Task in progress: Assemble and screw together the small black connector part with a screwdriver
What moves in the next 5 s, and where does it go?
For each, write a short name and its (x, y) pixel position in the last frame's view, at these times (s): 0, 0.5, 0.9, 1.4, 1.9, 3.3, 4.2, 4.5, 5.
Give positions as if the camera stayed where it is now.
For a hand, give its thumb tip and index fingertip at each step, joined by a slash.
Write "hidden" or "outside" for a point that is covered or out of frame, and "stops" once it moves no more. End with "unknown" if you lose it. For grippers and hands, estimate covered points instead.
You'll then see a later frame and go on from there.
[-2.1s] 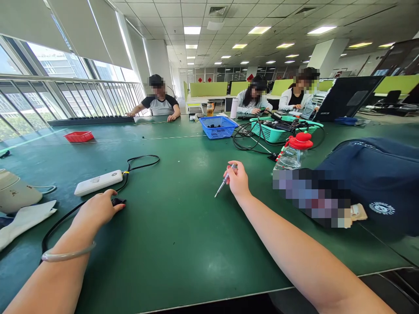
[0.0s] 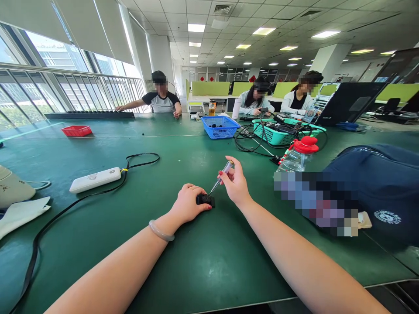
left hand: (210, 207)/(207, 197) (210, 207)/(208, 198) (210, 207)/(207, 197) (210, 205)/(207, 196) (209, 205)/(207, 196) (203, 204)/(207, 191) stops
right hand: (218, 172)/(224, 159) (223, 169)/(228, 162) (219, 172)/(225, 169) (220, 174)/(225, 170) (221, 175)/(225, 171) (212, 185)/(211, 174) (215, 182)/(214, 174) (214, 180)/(215, 173) (216, 175)/(220, 168)

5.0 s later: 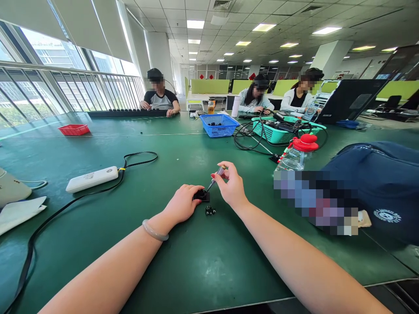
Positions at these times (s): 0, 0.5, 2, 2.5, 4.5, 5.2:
clear-handled screwdriver: (215, 178) (209, 185) (232, 175) (231, 177) (228, 180) (228, 180)
black connector housing: (202, 195) (200, 195) (200, 201) (180, 220) (100, 201) (103, 201)
left hand: (200, 200)/(205, 190) (200, 200)/(204, 194) (215, 216)/(215, 201) (180, 220)/(182, 216) (97, 193)/(93, 195) (89, 197)/(89, 186)
right hand: (214, 174)/(218, 167) (203, 184)/(205, 181) (237, 160)/(237, 165) (236, 160)/(236, 166) (230, 163)/(231, 167) (230, 164)/(230, 167)

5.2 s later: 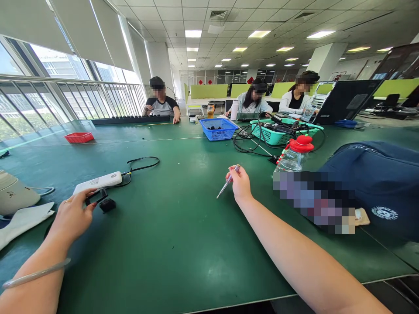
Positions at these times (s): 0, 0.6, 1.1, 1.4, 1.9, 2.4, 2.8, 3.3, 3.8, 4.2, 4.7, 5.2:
black connector housing: (107, 205) (108, 202) (135, 196) (204, 199) (208, 200) stops
left hand: (94, 201)/(95, 190) (103, 204)/(109, 195) (135, 200)/(137, 193) (203, 204)/(204, 199) (209, 205)/(210, 191) (209, 205)/(210, 195) stops
right hand: (229, 166)/(229, 169) (228, 167)/(229, 170) (228, 167)/(228, 170) (220, 172)/(227, 177) (226, 167)/(231, 165) (226, 170)/(228, 168) (224, 167)/(222, 164) (223, 170)/(224, 169) (226, 168)/(227, 165) (228, 168)/(228, 164) (225, 165)/(227, 165) (232, 162)/(230, 164)

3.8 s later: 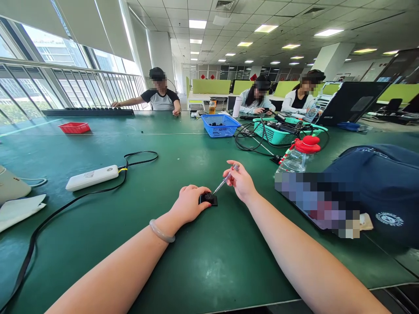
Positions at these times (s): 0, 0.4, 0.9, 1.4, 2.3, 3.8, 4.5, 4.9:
clear-handled screwdriver: (225, 179) (225, 178) (225, 177) (227, 178) (225, 179) (221, 186) (216, 183) (221, 175)
black connector housing: (209, 200) (209, 199) (208, 199) (209, 199) (207, 197) (202, 193) stops
small black connector insert with metal contacts: hidden hidden hidden hidden hidden (205, 187) (215, 173) (215, 173)
left hand: (209, 203)/(211, 194) (209, 203)/(211, 194) (209, 203)/(211, 194) (209, 203)/(211, 193) (207, 200)/(209, 192) (203, 197)/(203, 186) (204, 200)/(207, 191) (203, 199)/(206, 189)
right hand: (229, 166)/(229, 163) (231, 166)/(230, 161) (228, 163)/(229, 163) (235, 160)/(232, 162) (227, 164)/(228, 165) (211, 185)/(214, 190) (208, 182)/(214, 185) (223, 169)/(224, 171)

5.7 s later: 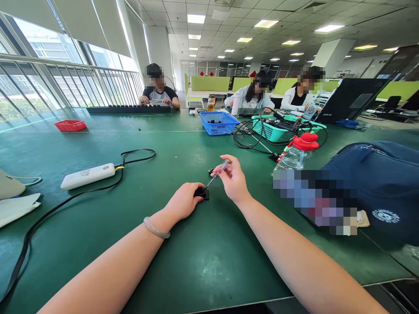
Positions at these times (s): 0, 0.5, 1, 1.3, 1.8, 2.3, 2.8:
clear-handled screwdriver: (217, 174) (211, 179) (203, 186) (216, 177) (233, 165) (228, 171) (229, 175)
small black connector insert with metal contacts: (211, 172) (211, 172) (211, 172) (211, 172) (213, 172) (215, 179) (214, 190)
thin black connector frame: hidden hidden hidden hidden (201, 184) (192, 191) hidden
left hand: (201, 198)/(205, 188) (200, 201)/(204, 189) (199, 199)/(204, 196) (199, 200)/(205, 189) (194, 189)/(202, 179) (187, 195)/(195, 189) (210, 200)/(211, 185)
right hand: (217, 169)/(220, 159) (208, 182)/(207, 171) (202, 188)/(199, 181) (214, 174)/(215, 166) (235, 160)/(242, 161) (233, 161)/(237, 164) (234, 160)/(237, 164)

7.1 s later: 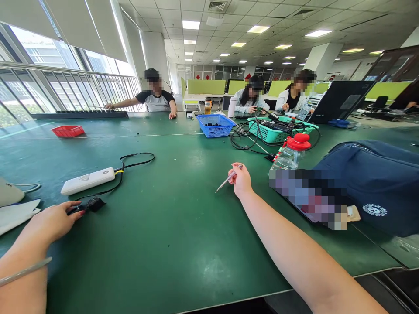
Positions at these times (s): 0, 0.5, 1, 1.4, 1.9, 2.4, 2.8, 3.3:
clear-handled screwdriver: (228, 178) (228, 178) (228, 178) (228, 173) (217, 177) (214, 179) stops
black connector housing: (95, 204) (97, 199) (151, 198) (198, 197) stops
left hand: (79, 203)/(78, 203) (100, 195)/(97, 191) unknown
right hand: (232, 163)/(235, 165) (232, 164)/(234, 165) (231, 163)/(234, 166) (232, 161)/(236, 165) (216, 171)/(223, 163) (209, 179)/(217, 168) (211, 175)/(220, 166) (210, 178)/(214, 165)

